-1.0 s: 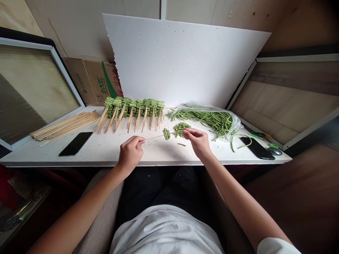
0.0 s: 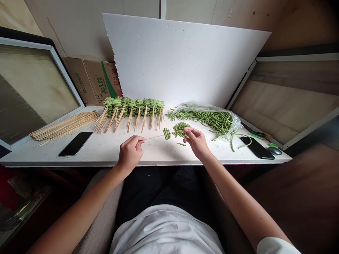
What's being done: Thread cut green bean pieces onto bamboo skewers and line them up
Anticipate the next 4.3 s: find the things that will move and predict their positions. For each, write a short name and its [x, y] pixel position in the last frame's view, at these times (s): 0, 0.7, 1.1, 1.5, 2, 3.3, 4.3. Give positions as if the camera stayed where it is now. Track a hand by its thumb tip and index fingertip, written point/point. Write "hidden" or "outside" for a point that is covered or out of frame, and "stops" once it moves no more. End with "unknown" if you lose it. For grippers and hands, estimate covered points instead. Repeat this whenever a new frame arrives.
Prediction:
cut green bean piece: [185, 135] [183, 135] [182, 137] [181, 139] [176, 137] [180, 132] [177, 133]
right hand: [185, 129]/[184, 132] [183, 131]/[181, 134] [182, 132]/[180, 135] [180, 135]/[179, 138] [177, 137]/[174, 137] [182, 132]/[181, 129] [185, 128]/[183, 128]

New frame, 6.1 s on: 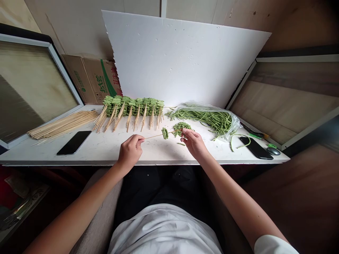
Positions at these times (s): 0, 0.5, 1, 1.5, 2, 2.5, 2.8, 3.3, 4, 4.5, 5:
left hand: [139, 139]/[143, 141] [139, 139]/[143, 141] [139, 139]/[143, 141] [136, 142]/[143, 143] [134, 143]/[143, 143] [133, 142]/[142, 142] [132, 143]/[142, 143] [134, 144]/[144, 145] [138, 142]/[144, 144] stops
right hand: [183, 130]/[183, 131] [183, 131]/[182, 131] [183, 131]/[182, 132] [183, 132]/[183, 136] [182, 132]/[182, 136] [181, 131]/[180, 134] [181, 132]/[179, 135] [178, 134]/[177, 137] [180, 132]/[177, 134] [175, 136]/[176, 139] [182, 132]/[182, 135]

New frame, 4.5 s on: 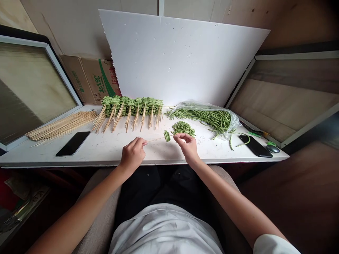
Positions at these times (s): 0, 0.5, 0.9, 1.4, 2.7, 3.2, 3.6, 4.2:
bamboo skewer with green bean pieces: [158, 139] [157, 135] [152, 134] [150, 134] [157, 134] stops
left hand: [138, 144]/[146, 146] [138, 142]/[143, 144] [136, 141]/[139, 142] [135, 141]/[138, 141] [140, 139]/[143, 141] stops
right hand: [174, 135]/[175, 138] [181, 132]/[182, 135] [186, 125]/[188, 127] [186, 123]/[185, 124] [184, 127]/[182, 128] [184, 127]/[182, 128] [183, 128]/[181, 129] [182, 129]/[180, 129]

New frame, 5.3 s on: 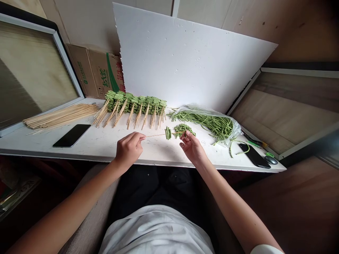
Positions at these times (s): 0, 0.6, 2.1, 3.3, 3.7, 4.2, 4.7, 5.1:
cut green bean piece: [182, 135] [181, 136] [186, 133] [188, 127] [187, 127] [187, 128] stops

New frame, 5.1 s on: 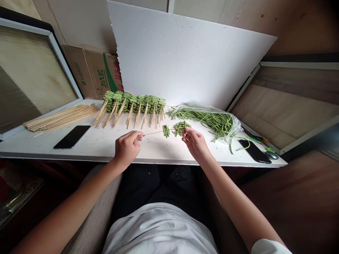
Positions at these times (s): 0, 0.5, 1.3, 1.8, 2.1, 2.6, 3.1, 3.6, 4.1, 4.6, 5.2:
cut green bean piece: [185, 128] [185, 131] [184, 131] [185, 132] [184, 132] [184, 134] [175, 135] [168, 130] [164, 132] [165, 134] [169, 133]
cut green bean piece: hidden hidden hidden hidden hidden hidden hidden hidden [193, 136] [194, 138] [188, 131]
left hand: [132, 139]/[143, 136] [131, 141]/[143, 138] [131, 141]/[143, 138] [130, 141]/[144, 138] [131, 142]/[144, 138] [133, 144]/[146, 141] [135, 144]/[147, 140] [136, 141]/[145, 137] [138, 140]/[143, 139] [139, 140]/[144, 139] [141, 139]/[146, 139]
right hand: [186, 129]/[184, 129] [185, 130]/[185, 131] [185, 129]/[184, 130] [185, 129]/[185, 132] [184, 130]/[184, 134] [184, 132]/[183, 134] [177, 136]/[175, 138] [170, 146]/[168, 149] [192, 139]/[191, 135] [192, 136]/[190, 135] [189, 130]/[188, 127]

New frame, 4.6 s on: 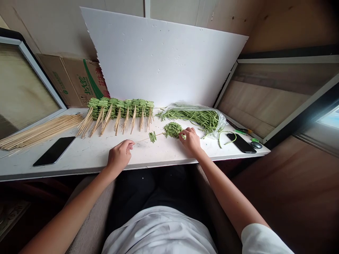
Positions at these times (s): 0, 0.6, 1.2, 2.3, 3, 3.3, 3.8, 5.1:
cut green bean piece: [184, 137] [175, 131] [173, 130] [170, 133] [170, 134] [170, 134] [170, 134] [158, 135]
right hand: [181, 135]/[179, 135] [176, 130]/[176, 127] [173, 131]/[171, 129] [171, 131]/[169, 132] [172, 131]/[169, 134] [171, 131]/[169, 135] [171, 132]/[170, 134] [179, 127]/[171, 130]

